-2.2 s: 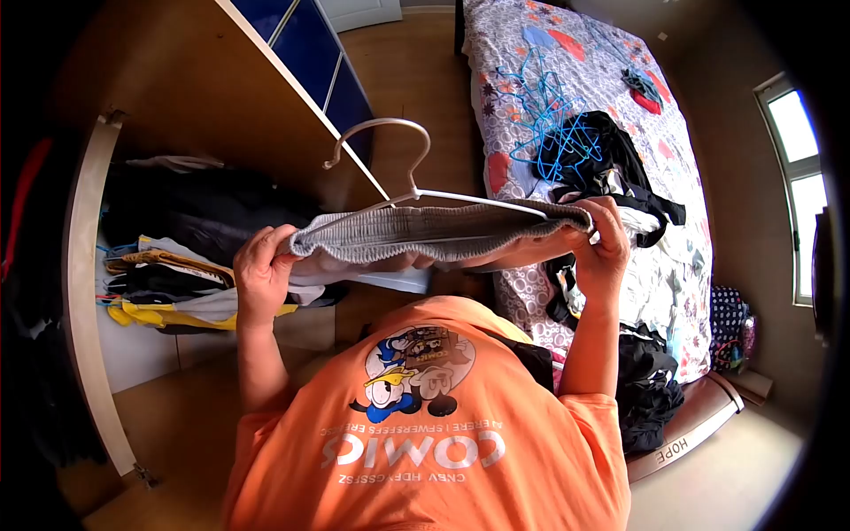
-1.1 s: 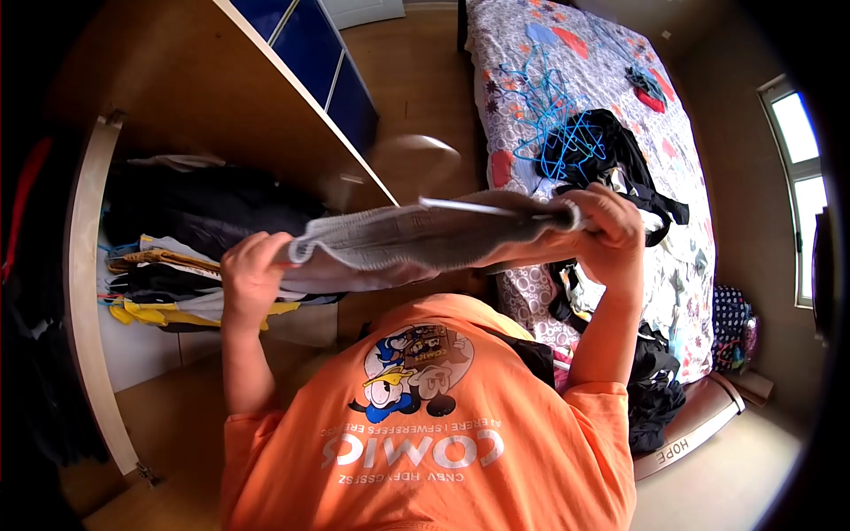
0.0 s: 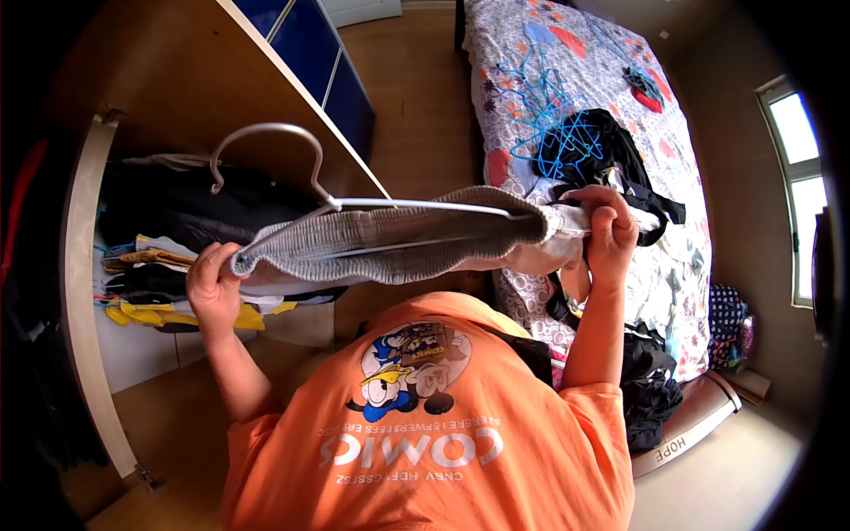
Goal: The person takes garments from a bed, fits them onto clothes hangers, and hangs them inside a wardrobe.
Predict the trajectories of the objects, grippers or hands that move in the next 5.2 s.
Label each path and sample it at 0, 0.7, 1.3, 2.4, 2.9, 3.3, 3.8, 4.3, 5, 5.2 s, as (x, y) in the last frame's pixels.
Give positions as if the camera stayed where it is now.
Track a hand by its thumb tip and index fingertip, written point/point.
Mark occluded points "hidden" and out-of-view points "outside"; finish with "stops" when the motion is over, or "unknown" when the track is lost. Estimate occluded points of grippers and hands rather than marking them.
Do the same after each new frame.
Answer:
gray garment with ribbed waistband: (405, 247) (410, 253) (406, 241) (371, 249) (364, 266) (349, 265) (307, 302) (223, 347) (167, 360) (167, 365)
white clothes hanger: (335, 206) (350, 219) (436, 209) (401, 211) (365, 241) (336, 233) (285, 273) (188, 333) (150, 368) (139, 378)
left hand: (248, 260)/(235, 244) (256, 268)/(244, 251) (285, 244)/(262, 216) (264, 267)/(257, 237) (261, 276)/(252, 262) (256, 272)/(245, 256) (238, 287)/(225, 287) (264, 356)/(269, 367) (178, 385)/(184, 366) (176, 375)/(169, 361)
right hand: (595, 202)/(577, 199) (595, 193)/(571, 190) (554, 263)/(568, 233) (525, 261)/(539, 233) (502, 272)/(526, 229) (462, 268)/(475, 240) (411, 316)/(388, 288) (291, 355)/(273, 343) (205, 394)/(195, 376) (200, 398)/(183, 378)

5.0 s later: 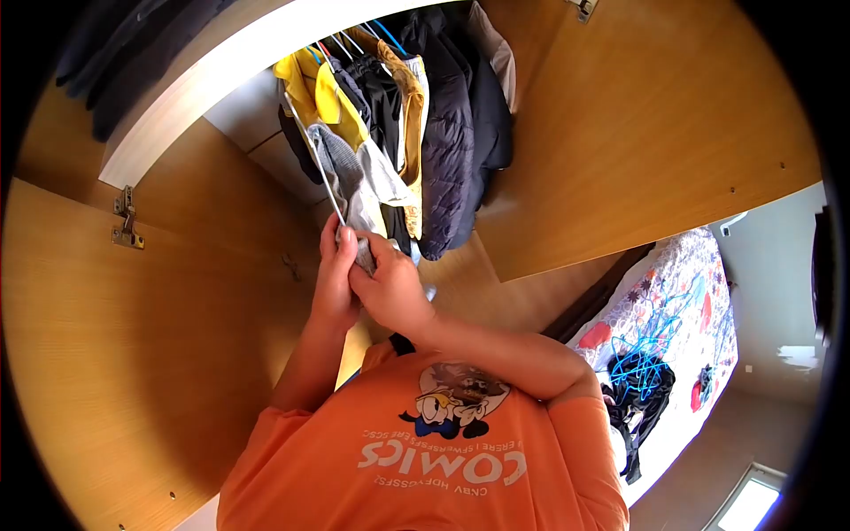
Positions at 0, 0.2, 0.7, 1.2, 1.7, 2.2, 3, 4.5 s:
gray garment with ribbed waistband: (348, 186) (333, 188) (326, 184) (319, 162) (322, 156) (311, 180) (304, 173) (372, 181)
white clothes hanger: (316, 162) (282, 147) (286, 97) (286, 78) (292, 77) (293, 70) (291, 68) hidden
left hand: (336, 225)/(344, 208) (329, 205)/(334, 182) (310, 129)/(317, 115) (302, 98)/(310, 87) (307, 97)/(314, 88) (308, 79)/(312, 75) (305, 77)/(309, 72) (421, 235)/(418, 226)
right hand: (349, 268)/(354, 237) (329, 258)/(333, 218) (364, 256)/(355, 245) (361, 221)/(354, 213) (336, 194)/(329, 184) (304, 138)/(315, 99) (312, 135)/(320, 97) (555, 320)/(550, 313)

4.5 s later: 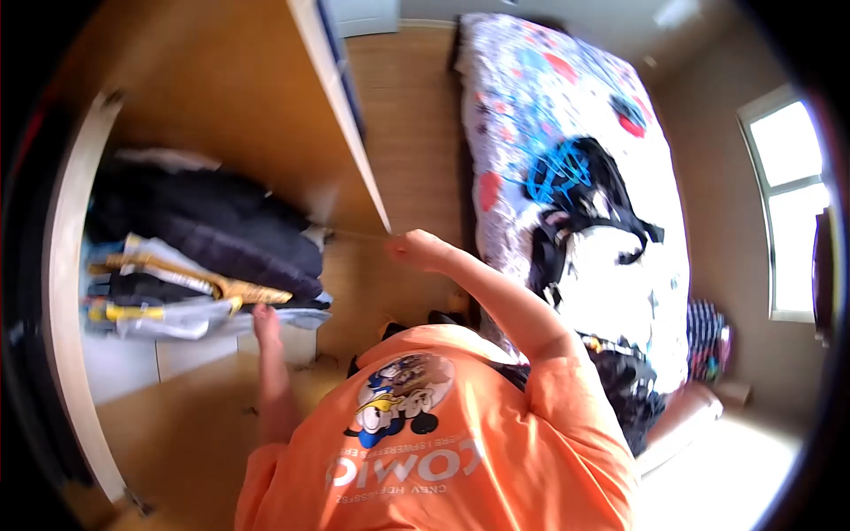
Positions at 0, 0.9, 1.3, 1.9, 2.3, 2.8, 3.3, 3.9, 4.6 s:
blue clothes hanger: hidden (562, 172) (562, 172) (559, 163) (594, 164) (568, 215) (587, 234) (582, 242) (592, 215)
white shirt: (611, 285) (611, 285) (611, 285) (611, 285) (611, 285) (611, 285) (611, 285) (612, 284) (633, 250)
left hand: (272, 306)/(266, 302) (480, 290)/(479, 282) (496, 292)/(495, 284) (490, 299)/(488, 292) (507, 266)/(508, 257) (564, 234)/(584, 205) (553, 252)/(553, 246) (548, 254)/(548, 249) (562, 270)/(562, 228)
right hand: (394, 253)/(388, 250) (558, 283)/(560, 276) (549, 220)/(551, 214) (540, 186)/(541, 191) (579, 191)/(571, 191) (573, 276)/(565, 283) (558, 290)/(558, 288) (575, 289)/(577, 296) (633, 276)/(621, 288)

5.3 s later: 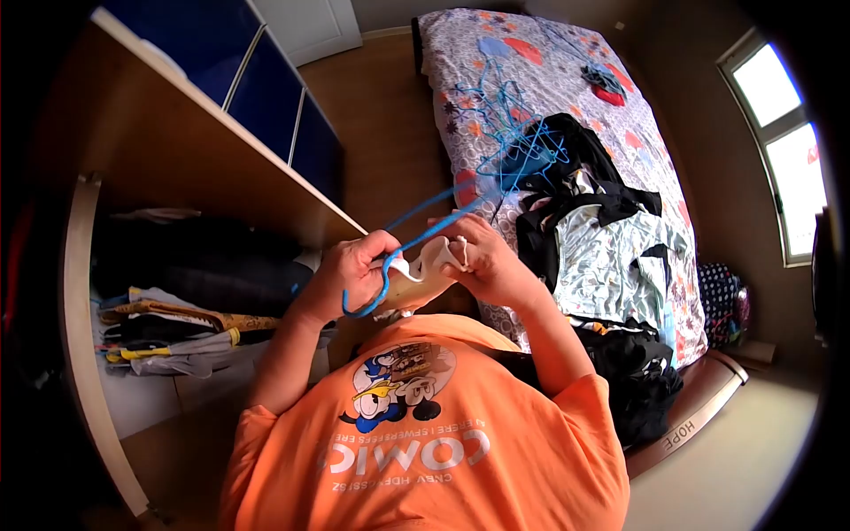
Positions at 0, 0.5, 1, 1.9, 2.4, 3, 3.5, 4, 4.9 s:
blue clothes hanger: (396, 250) (342, 243) (377, 237) (434, 247) (479, 269) (406, 265) (438, 214) (436, 194) (425, 254)
white shirt: (422, 272) (380, 266) (385, 268) (397, 296) (328, 285) (354, 262) (390, 266) (406, 274) (463, 266)
left hand: (396, 262)/(394, 253) (342, 240)/(337, 230) (321, 235)/(304, 211) (345, 292)/(348, 298) (289, 250)/(303, 243) (344, 261)/(347, 245) (369, 237)/(362, 227) (371, 243)/(364, 222) (350, 259)/(355, 248)
right hand: (443, 272)/(457, 257) (394, 274)/(396, 256) (409, 247)/(400, 240) (454, 265)/(452, 253) (501, 274)/(500, 266) (414, 270)/(425, 267) (457, 211)/(465, 204) (455, 280)/(460, 274) (543, 268)/(553, 261)

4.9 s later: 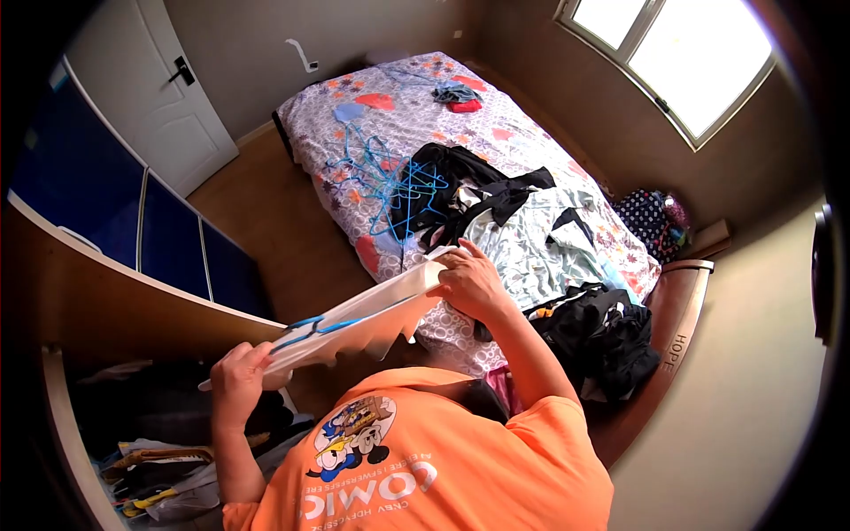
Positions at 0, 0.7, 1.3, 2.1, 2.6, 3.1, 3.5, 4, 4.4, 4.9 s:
blue clothes hanger: (316, 331) (308, 328) (362, 266) (302, 317) (280, 329) (258, 326) (264, 322) (261, 310) (314, 303) (343, 259)
white shirt: (365, 325) (335, 350) (314, 340) (323, 332) (308, 353) (313, 365) (321, 361) (329, 330) (317, 332) (325, 322)
left hand: (268, 357)/(268, 347) (258, 356)/(251, 344) (210, 350)/(198, 338) (241, 341)/(230, 330) (213, 356)/(207, 352) (200, 364)/(195, 355) (203, 359)/(198, 350) (213, 351)/(207, 342) (236, 343)/(232, 335) (227, 339)/(213, 327)
right hand: (432, 295)/(440, 284) (423, 298)/(419, 278) (474, 264)/(467, 252) (424, 291)/(419, 277) (426, 311)/(427, 324) (433, 314)/(428, 328) (431, 317)/(426, 325) (457, 256)/(462, 255) (412, 287)/(407, 267) (434, 265)/(430, 252)

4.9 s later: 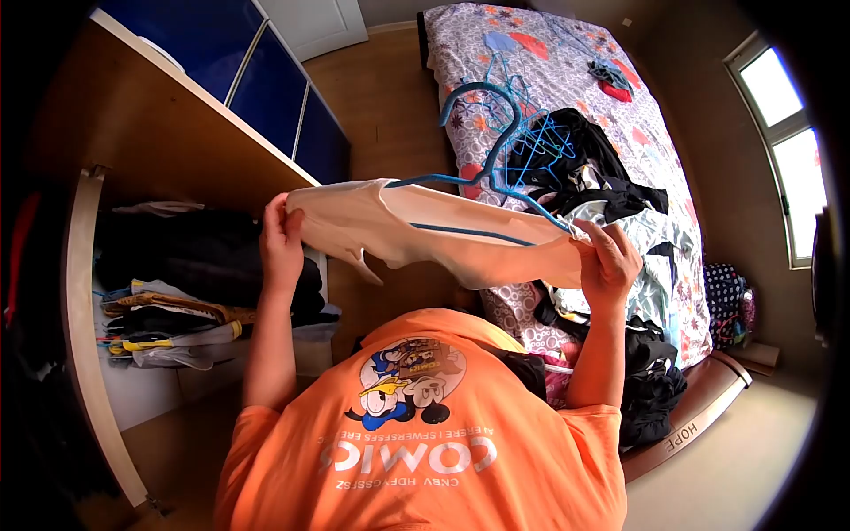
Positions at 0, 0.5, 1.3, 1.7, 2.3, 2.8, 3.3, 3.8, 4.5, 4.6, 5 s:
blue clothes hanger: (483, 181) (471, 199) (423, 220) (404, 224) (384, 222) (356, 221) (332, 245) (234, 358) (136, 397) (130, 394) (116, 386)
white shirt: (432, 239) (433, 244) (406, 256) (406, 257) (395, 252) (380, 255) (377, 277) (266, 366) (199, 398) (190, 404) (185, 396)
left hand: (302, 211)/(290, 193) (274, 197)/(280, 185) (303, 229)/(302, 217) (302, 239)/(297, 233) (281, 247)/(275, 244) (263, 258)/(259, 254) (281, 296)/(271, 290) (211, 379)/(205, 375) (156, 384)/(158, 382) (150, 381)/(145, 382) (127, 378)/(117, 375)
right hand: (575, 238)/(580, 223) (567, 251)/(571, 230) (531, 240)/(542, 211) (527, 237)/(534, 227) (520, 229)/(522, 217) (509, 231)/(518, 224) (475, 217)/(476, 216) (339, 326)/(338, 331) (176, 398)/(185, 398) (165, 397)/(172, 399) (135, 392)/(141, 390)

